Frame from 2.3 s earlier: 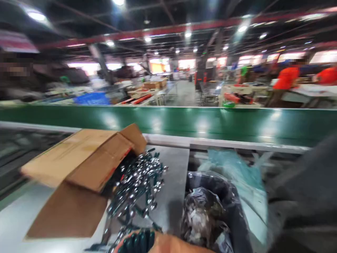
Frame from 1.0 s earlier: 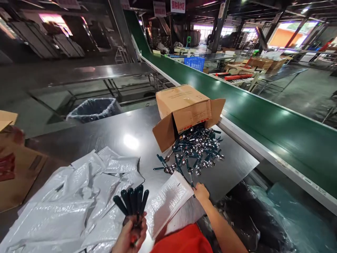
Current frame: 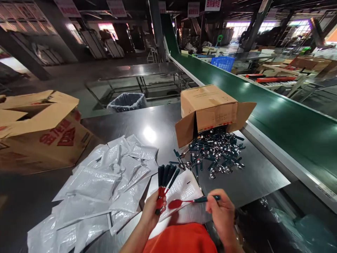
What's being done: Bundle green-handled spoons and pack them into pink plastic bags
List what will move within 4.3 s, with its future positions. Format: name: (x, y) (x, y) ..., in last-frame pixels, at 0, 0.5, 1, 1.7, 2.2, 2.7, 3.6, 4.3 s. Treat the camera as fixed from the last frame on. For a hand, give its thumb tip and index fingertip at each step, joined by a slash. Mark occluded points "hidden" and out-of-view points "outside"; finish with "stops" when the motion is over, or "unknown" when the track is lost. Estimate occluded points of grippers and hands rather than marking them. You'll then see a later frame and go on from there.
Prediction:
bundle of green-handled spoons: (165, 184) (168, 193) (168, 197) (171, 201) (171, 205) (172, 206) (175, 209) (187, 200)
single green-handled spoon: (193, 201) (180, 200) (178, 207) hidden hidden hidden hidden hidden
left hand: (163, 188)/(164, 194) (168, 194)/(167, 202) (166, 197)/(166, 203) (164, 201)/(168, 209) (162, 202)/(165, 212) (163, 202)/(164, 213) (164, 200)/(161, 216) (185, 190)/(181, 202)
right hand: (207, 195)/(208, 200) (181, 187)/(184, 180) (186, 192)/(183, 186) (185, 193)/(180, 185) (181, 195)/(178, 196) (172, 197)/(175, 196) (181, 194)/(177, 196) (193, 187)/(194, 190)

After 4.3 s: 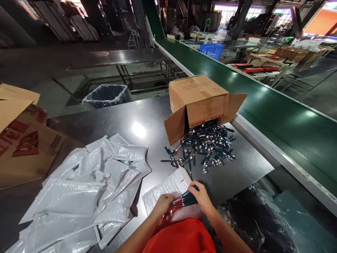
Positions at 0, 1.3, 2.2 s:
bundle of green-handled spoons: (182, 201) (196, 177) (194, 183)
white bubble mailer bag: (166, 191) (168, 204) (178, 208)
left hand: (179, 191)/(176, 203) (176, 183)/(177, 188) (181, 198)/(183, 204)
right hand: (188, 187)/(189, 189) (206, 173)/(206, 174) (196, 179)/(198, 178)

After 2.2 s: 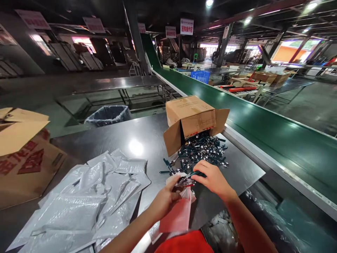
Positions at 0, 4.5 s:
white bubble mailer bag: (176, 207) (170, 211)
left hand: (179, 198)/(181, 205) (154, 195)/(163, 204)
right hand: (190, 175)/(192, 175) (184, 188)/(176, 189)

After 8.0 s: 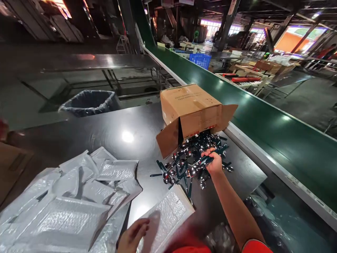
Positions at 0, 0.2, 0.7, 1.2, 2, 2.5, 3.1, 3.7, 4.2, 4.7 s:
bundle of green-handled spoons: (209, 157) (183, 189) (179, 206) (175, 212) (175, 215) (173, 219) (172, 220) (170, 220) (169, 223) (147, 213)
left hand: (147, 223)/(149, 221) (166, 218)/(157, 193) (165, 228)/(166, 211) (157, 231)/(166, 218) (166, 224)/(166, 221) (164, 224)/(160, 225) (167, 228)/(165, 215) (159, 219)/(169, 226) (163, 222)/(171, 233) (145, 216)/(152, 223)
right hand: (208, 153)/(211, 151) (189, 176)/(191, 169) (182, 194)/(183, 178) (184, 189)/(184, 178) (167, 207)/(170, 196) (169, 215)/(172, 193) (174, 212)/(176, 194) (170, 211)/(172, 200) (166, 216)/(166, 214) (182, 174)/(178, 174)

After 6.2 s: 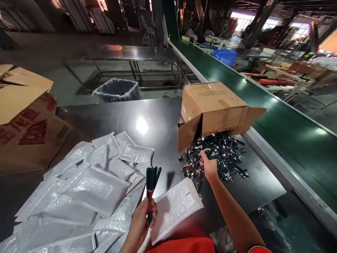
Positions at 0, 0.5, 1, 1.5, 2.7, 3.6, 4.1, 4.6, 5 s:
bundle of green-handled spoons: (151, 191) (176, 194) (176, 202) (170, 199) (175, 218) (175, 225) (177, 227) (180, 229) (178, 231)
small handful of green-handled spoons: (209, 155) (193, 188) (190, 194) (205, 218) hidden hidden hidden hidden hidden
left hand: (150, 195)/(154, 204) (185, 208)/(179, 205) (190, 225)/(181, 211) (168, 202)/(174, 206) (173, 209)/(173, 224) (158, 220)/(167, 228) (161, 219)/(169, 225) (164, 222)/(171, 230) (168, 223)/(169, 235)
right hand: (199, 150)/(202, 153) (187, 175)/(191, 174) (187, 181)/(189, 172) (225, 191)/(213, 187) (186, 210)/(187, 181) (192, 214)/(185, 211) (195, 219)/(185, 207) (187, 223)/(185, 205) (188, 222)/(185, 223)

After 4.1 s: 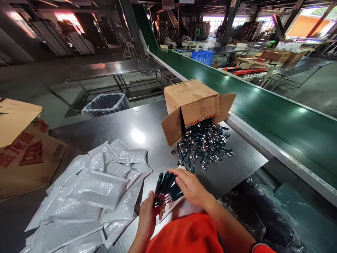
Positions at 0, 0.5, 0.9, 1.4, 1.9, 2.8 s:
bundle of green-handled spoons: (166, 190) (168, 191) (167, 194) (167, 200) (176, 199) (195, 174)
white bubble mailer bag: (171, 198) (171, 198) (171, 198) (171, 198) (171, 198) (165, 191)
left hand: (153, 190)/(163, 197) (156, 191)/(164, 200) (159, 190)/(164, 203) (158, 192)/(161, 206) (164, 186)/(171, 197) (178, 181)/(179, 183)
right hand: (176, 178)/(167, 172) (170, 181)/(169, 173) (172, 183)/(171, 186) (164, 190)/(165, 187) (181, 181)/(184, 183) (204, 168)/(205, 172)

